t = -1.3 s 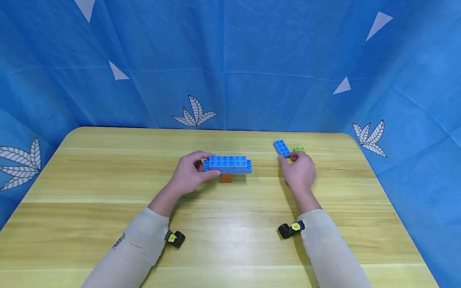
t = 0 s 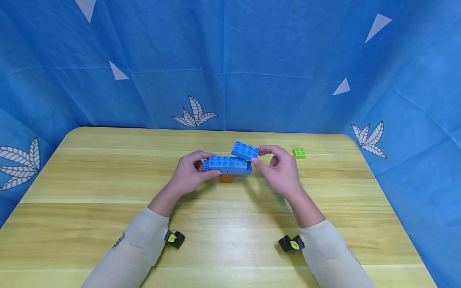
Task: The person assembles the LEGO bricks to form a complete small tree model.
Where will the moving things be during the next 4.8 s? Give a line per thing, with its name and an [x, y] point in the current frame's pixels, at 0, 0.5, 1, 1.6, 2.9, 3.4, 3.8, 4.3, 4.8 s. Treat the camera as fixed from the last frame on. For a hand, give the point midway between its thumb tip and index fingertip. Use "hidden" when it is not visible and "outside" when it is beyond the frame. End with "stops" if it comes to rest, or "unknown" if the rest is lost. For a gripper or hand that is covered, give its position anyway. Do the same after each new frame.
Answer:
blue 2x4 LEGO brick: [245, 151] [234, 156] stops
lime green square LEGO brick: [299, 153] [299, 153] [299, 153] [299, 153] [299, 153] [299, 153] [299, 153] [299, 152] [278, 146]
right hand: [256, 155] [245, 157] [242, 157] [240, 158] [259, 164] [299, 155] [301, 154] [300, 153] [280, 147]

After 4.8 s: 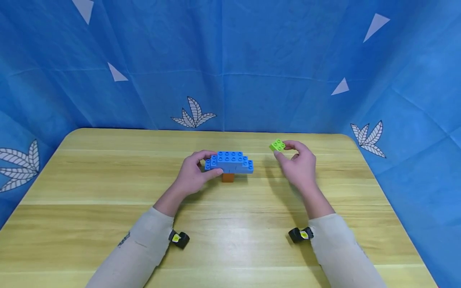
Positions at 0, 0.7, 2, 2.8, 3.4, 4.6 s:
lime green square LEGO brick: [277, 146] [238, 150] [231, 153] [231, 154] [232, 152] [228, 143]
left hand: [221, 161] [222, 161] [224, 161] [214, 162] [212, 164] [212, 160]
right hand: [280, 147] [243, 151] [233, 154] [252, 162] [253, 165] [248, 160]

